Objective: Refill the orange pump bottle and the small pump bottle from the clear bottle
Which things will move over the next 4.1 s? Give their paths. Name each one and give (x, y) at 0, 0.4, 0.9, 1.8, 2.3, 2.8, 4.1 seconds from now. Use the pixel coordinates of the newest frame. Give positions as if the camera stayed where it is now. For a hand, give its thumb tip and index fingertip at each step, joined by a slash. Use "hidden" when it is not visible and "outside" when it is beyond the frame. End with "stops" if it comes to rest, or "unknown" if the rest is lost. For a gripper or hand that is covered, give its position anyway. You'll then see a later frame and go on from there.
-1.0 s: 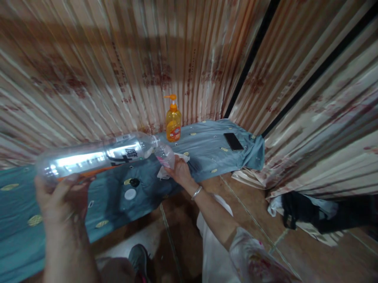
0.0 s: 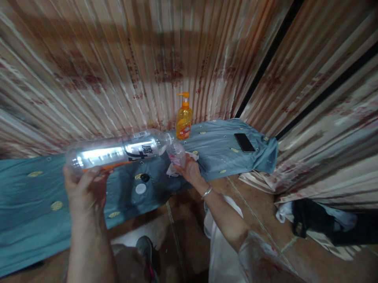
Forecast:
left hand: (106, 169)/(87, 152) (107, 170)/(88, 157) (107, 168)/(87, 157) (102, 171)/(84, 163) (103, 170)/(84, 162) (102, 171)/(83, 163) (101, 171)/(81, 162)

